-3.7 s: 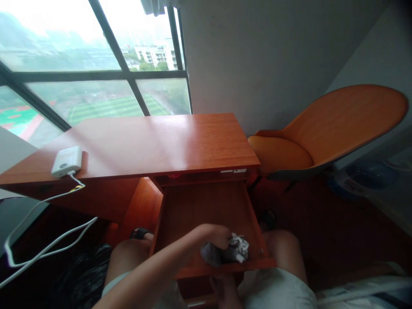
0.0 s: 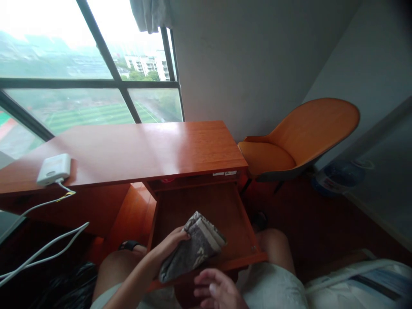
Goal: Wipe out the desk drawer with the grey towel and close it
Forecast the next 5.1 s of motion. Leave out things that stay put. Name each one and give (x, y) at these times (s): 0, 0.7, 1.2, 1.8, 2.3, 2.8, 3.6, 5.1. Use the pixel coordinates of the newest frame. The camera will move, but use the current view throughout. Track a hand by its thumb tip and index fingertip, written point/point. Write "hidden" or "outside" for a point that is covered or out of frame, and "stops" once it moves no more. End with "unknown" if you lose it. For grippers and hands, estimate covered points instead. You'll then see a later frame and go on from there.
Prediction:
grey patterned towel: (195, 245) (284, 229) (264, 225) (245, 221) (236, 199) (236, 199) (247, 227) (250, 229)
left hand: (191, 237)/(196, 234) (226, 275)/(237, 257) (210, 274)/(210, 278) (209, 272)/(209, 278) (209, 273)/(209, 278) (208, 274)/(208, 278) (208, 275)/(207, 278) (208, 278)/(208, 277)
right hand: (210, 288)/(201, 278) (286, 230)/(282, 224) unknown

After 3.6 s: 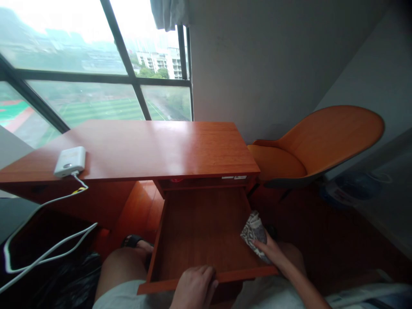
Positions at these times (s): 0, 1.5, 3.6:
grey patterned towel: (255, 234) (258, 237) (264, 239)
wooden desk drawer: (206, 235) (206, 236) (208, 217)
left hand: (215, 281)/(214, 283) (214, 284)/(214, 282) (215, 244)/(211, 247)
right hand: (255, 239)/(254, 225) (260, 242)/(259, 228) (267, 237)/(261, 236)

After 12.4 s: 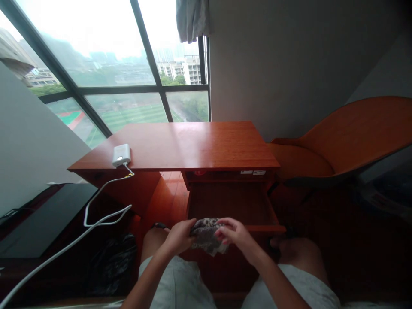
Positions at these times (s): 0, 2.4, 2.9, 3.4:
grey patterned towel: (209, 235) hidden (190, 200) (187, 212)
wooden desk drawer: (230, 209) (233, 210) (234, 220) (232, 222)
right hand: (217, 231)/(213, 231) (238, 239)/(230, 229) (240, 260)/(232, 248) (241, 268)/(232, 253)

